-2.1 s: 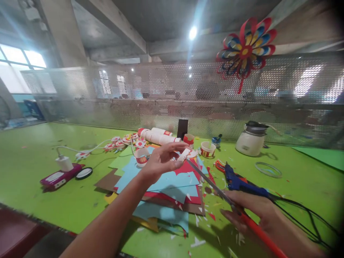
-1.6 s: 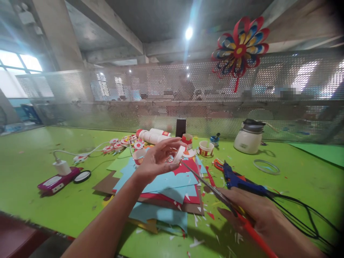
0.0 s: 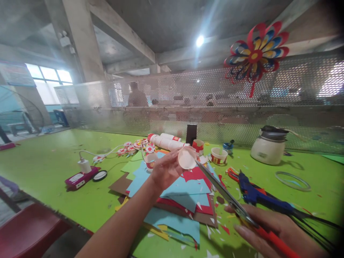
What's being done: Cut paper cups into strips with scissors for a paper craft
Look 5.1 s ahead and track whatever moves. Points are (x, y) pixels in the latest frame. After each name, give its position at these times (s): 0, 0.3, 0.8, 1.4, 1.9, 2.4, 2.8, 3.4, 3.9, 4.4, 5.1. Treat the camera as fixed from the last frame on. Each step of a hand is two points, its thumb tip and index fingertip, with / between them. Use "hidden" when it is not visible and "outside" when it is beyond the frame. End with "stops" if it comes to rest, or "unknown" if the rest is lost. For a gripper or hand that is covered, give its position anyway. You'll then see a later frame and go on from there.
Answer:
red-handled scissors: hidden (244, 217) (244, 221) (245, 221) (247, 222) (246, 215) (245, 212) (250, 196) (240, 200) (236, 198) (231, 196)
white paper cup base: (187, 158) (190, 163) (193, 167) (193, 167) (193, 167) (192, 162) (192, 159) (188, 152) (188, 154) (196, 168) (204, 188)
left hand: (178, 153)/(188, 149) (185, 163)/(193, 152) (189, 170)/(198, 157) (189, 170)/(198, 158) (189, 171)/(199, 159) (190, 169)/(197, 155) (196, 170)/(197, 149) (193, 164)/(184, 141) (185, 153)/(189, 147) (188, 161)/(202, 159) (196, 181)/(210, 179)

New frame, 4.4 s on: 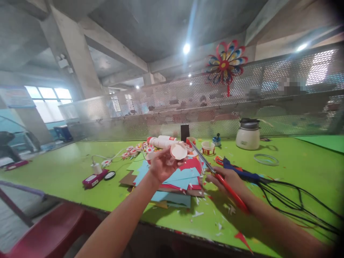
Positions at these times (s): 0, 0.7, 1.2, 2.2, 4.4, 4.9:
white paper cup base: (179, 151) (185, 163) (186, 152) (184, 144) stops
left hand: (173, 147)/(183, 146) (179, 158)/(189, 157) (179, 148)/(188, 144) (179, 142)/(185, 138) (178, 149)/(186, 141) (178, 150)/(187, 142)

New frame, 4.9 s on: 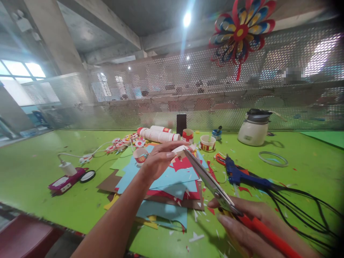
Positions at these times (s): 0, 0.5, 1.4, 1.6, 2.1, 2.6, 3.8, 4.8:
red-handled scissors: hidden (227, 204) (229, 205) (229, 205) (231, 206) (228, 203) (229, 194) (226, 196)
white paper cup base: (180, 151) (180, 151) (181, 152) (182, 152) (182, 155) (180, 154) (185, 148) (181, 144)
left hand: (174, 156)/(187, 144) (175, 157)/(187, 144) (177, 157)/(188, 145) (178, 157)/(188, 145) (176, 159)/(188, 145) (175, 159)/(185, 145) (189, 160)/(187, 141) (187, 153)/(181, 134)

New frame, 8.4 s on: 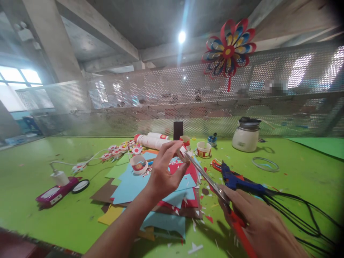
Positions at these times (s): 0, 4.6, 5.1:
white paper cup base: (182, 153) (172, 170) (172, 165)
left hand: (186, 165)/(185, 143) (172, 156)/(182, 171) (169, 150)/(177, 160)

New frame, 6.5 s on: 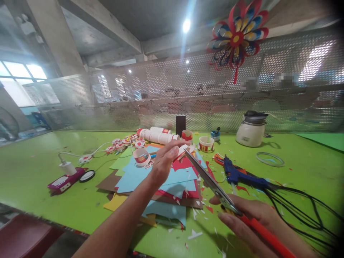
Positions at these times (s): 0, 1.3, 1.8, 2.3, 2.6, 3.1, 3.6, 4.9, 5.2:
red-handled scissors: (227, 202) (222, 192) (210, 190) (222, 182) (218, 183) (216, 184) (217, 184) (221, 188) (222, 188)
white paper cup base: (182, 151) (185, 149) (191, 151) (187, 150) (182, 146) stops
left hand: (177, 148)/(187, 144) (182, 155)/(186, 137) (195, 167)/(196, 141) (194, 160)/(190, 141) (192, 155)/(184, 137) (190, 154)/(184, 135) (190, 155)/(185, 135) stops
right hand: (219, 213)/(208, 203) (214, 193)/(209, 184) (211, 195)/(207, 188) (220, 185)/(213, 174) (221, 195)/(211, 176) (225, 199)/(213, 177) stops

